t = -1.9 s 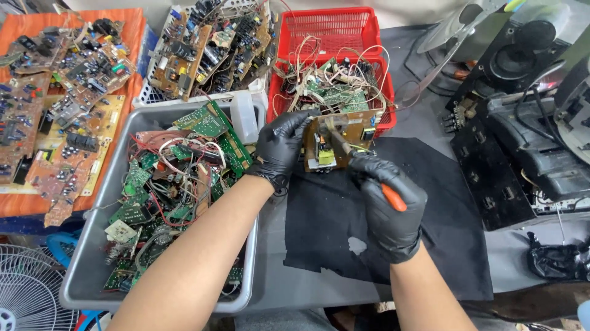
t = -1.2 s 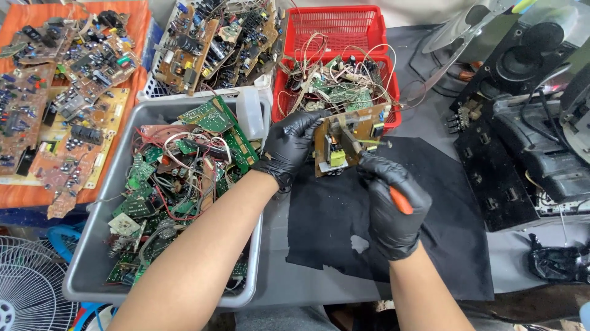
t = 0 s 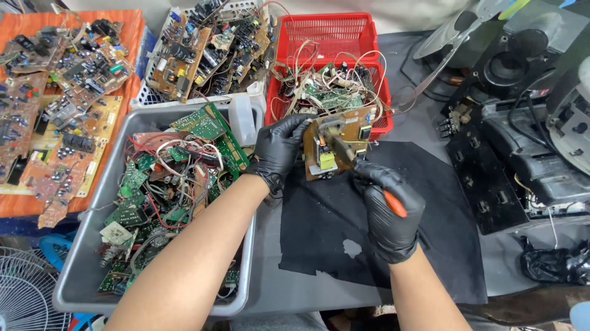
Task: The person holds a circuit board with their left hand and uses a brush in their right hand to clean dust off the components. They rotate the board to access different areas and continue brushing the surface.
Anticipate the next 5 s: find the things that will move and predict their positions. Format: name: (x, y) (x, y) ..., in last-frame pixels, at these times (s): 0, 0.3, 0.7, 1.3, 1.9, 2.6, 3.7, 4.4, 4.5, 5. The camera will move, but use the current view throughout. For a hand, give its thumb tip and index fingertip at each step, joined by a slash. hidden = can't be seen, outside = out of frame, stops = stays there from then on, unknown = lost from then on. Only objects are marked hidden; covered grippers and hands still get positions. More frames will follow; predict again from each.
brown circuit board with yellow transformer: (338, 143) (339, 144) (337, 144) (333, 147) (337, 149) (339, 147) (340, 144) (342, 146) (340, 148) (330, 157)
paintbrush with orange-tipped handle: (361, 170) (392, 175) (395, 173) (375, 132) (369, 132) (387, 133) (405, 156) (399, 124) (372, 109) (342, 117)
left hand: (308, 117)/(313, 113) (310, 117)/(314, 115) (313, 120)/(317, 118) (306, 127)/(316, 120) (317, 120)/(320, 116) (313, 119)/(317, 114) (314, 119)/(315, 114) (317, 121)/(320, 114) (318, 122)/(321, 117) (331, 125)/(330, 105)
right hand: (361, 175)/(358, 171) (395, 173)/(389, 164) (401, 174)/(400, 164) (383, 122)/(376, 107) (367, 131)/(358, 110) (399, 129)/(390, 108) (412, 161)/(414, 153) (395, 125)/(401, 110) (371, 115)/(372, 101) (335, 122)/(343, 110)

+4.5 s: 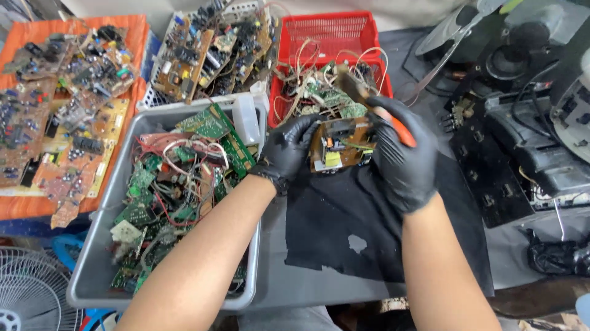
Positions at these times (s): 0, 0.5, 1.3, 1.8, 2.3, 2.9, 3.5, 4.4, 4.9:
brown circuit board with yellow transformer: (343, 144) (333, 154) (327, 154) (327, 154) (344, 147) (354, 144) (354, 144) (350, 140) (346, 144)
paintbrush with orange-tipped handle: (373, 105) (344, 114) (342, 118) (342, 119) (388, 118) (394, 175) (416, 162) (387, 164) (395, 171)
left hand: (320, 120)/(323, 115) (333, 122)/(332, 102) (328, 126)/(329, 122) (332, 125)/(331, 116) (319, 126)/(323, 120) (331, 122)/(337, 118) (328, 122)/(334, 118) (323, 123)/(326, 119) (321, 123)/(324, 120)
right hand: (372, 110)/(373, 96) (337, 119)/(344, 107) (333, 134)/(335, 114) (333, 130)/(334, 113) (401, 120)/(390, 111) (405, 176)/(407, 175) (429, 158)/(419, 152) (403, 158)/(395, 155) (407, 162)/(395, 157)

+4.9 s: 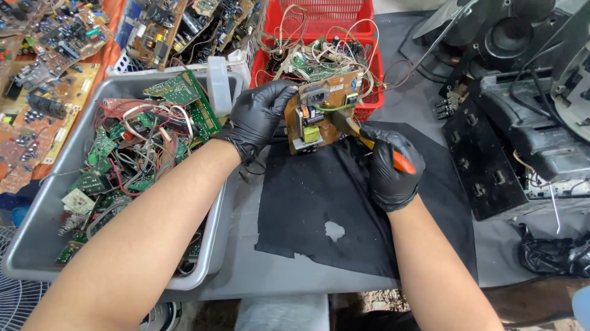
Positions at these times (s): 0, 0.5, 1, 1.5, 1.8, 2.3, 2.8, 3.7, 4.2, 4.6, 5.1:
paintbrush with orange-tipped handle: (371, 143) (364, 143) (356, 143) (372, 134) (364, 137) (372, 135) (385, 135) (369, 138) (356, 141) (346, 149) (335, 159)
left hand: (292, 86)/(296, 84) (291, 86)/(294, 85) (289, 85)/(290, 86) (281, 79)/(289, 89) (288, 85)/(289, 86) (283, 85)/(290, 91) (285, 84)/(286, 94) (284, 84)/(287, 93) (282, 83)/(284, 95) (280, 84)/(285, 87) (279, 84)/(285, 87)
right hand: (384, 132)/(373, 127) (375, 133)/(368, 136) (365, 132)/(362, 136) (383, 124)/(377, 126) (373, 124)/(368, 127) (387, 125)/(372, 129) (402, 124)/(384, 131) (380, 129)/(367, 130) (365, 132)/(359, 142) (353, 139)/(358, 157) (344, 152)/(336, 147)

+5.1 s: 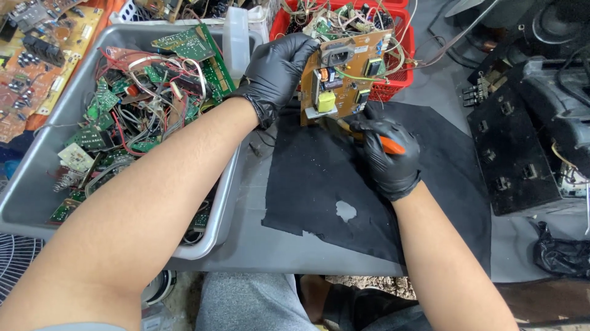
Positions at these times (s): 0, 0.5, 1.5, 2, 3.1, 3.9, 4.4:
paintbrush with orange-tipped handle: (361, 135) (341, 132) (337, 131) (346, 133) (403, 114) (405, 104) (402, 102)
left hand: (310, 42)/(316, 47) (312, 43)/(317, 44) (313, 43)/(319, 43) (313, 43)/(316, 47) (314, 40)/(312, 59) (315, 41)/(316, 53) (317, 41)/(317, 54)
right hand: (372, 128)/(364, 121) (347, 142)/(340, 124) (341, 138)/(338, 126) (351, 137)/(348, 127) (415, 111)/(404, 108) (416, 112)/(412, 102) (410, 110)/(406, 105)

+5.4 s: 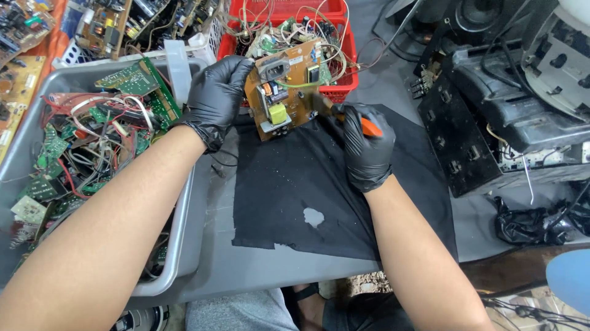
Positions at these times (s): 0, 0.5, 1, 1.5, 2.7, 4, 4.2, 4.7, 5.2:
paintbrush with orange-tipped handle: (342, 115) (341, 115) (344, 115) (356, 106) (351, 113) (327, 121) (325, 126) (310, 130) (304, 127)
left hand: (249, 62)/(246, 83) (248, 63)/(249, 77) (247, 63)/(250, 77) (247, 63)/(245, 81) (249, 64)/(248, 81) (245, 64)/(251, 74) (245, 65)/(248, 77) (242, 66)/(253, 68) (247, 60)/(250, 58)
right hand: (352, 111)/(345, 110) (354, 113)/(348, 113) (352, 111)/(347, 109) (365, 101)/(356, 101) (359, 102)/(347, 107) (338, 119)/(328, 113) (335, 118)/(329, 118) (324, 142)/(315, 131) (310, 137)/(309, 129)

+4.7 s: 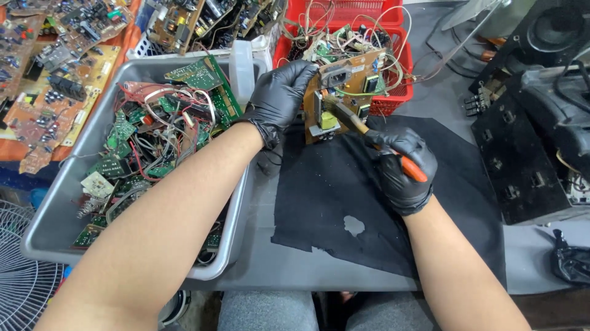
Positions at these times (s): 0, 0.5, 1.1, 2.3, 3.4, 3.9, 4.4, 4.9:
brown circuit board with yellow transformer: (343, 97) (340, 92) (338, 91) (340, 84) (337, 83) (338, 85) stops
paintbrush with orange-tipped handle: (372, 139) (363, 135) (366, 145) (386, 131) (459, 77) (360, 116) (389, 103) (401, 102)
left hand: (309, 71)/(318, 73) (314, 65)/(315, 64) (312, 65)/(314, 65) (310, 65)/(311, 63) (304, 67)/(309, 59) (312, 65)/(312, 63) stops
right hand: (387, 152)/(376, 140) (368, 146)/(367, 138) (371, 143)/(376, 141) (398, 122)/(396, 124) (501, 57)/(475, 65) (360, 134)/(365, 120) (388, 106)/(395, 99) (397, 102)/(402, 96)

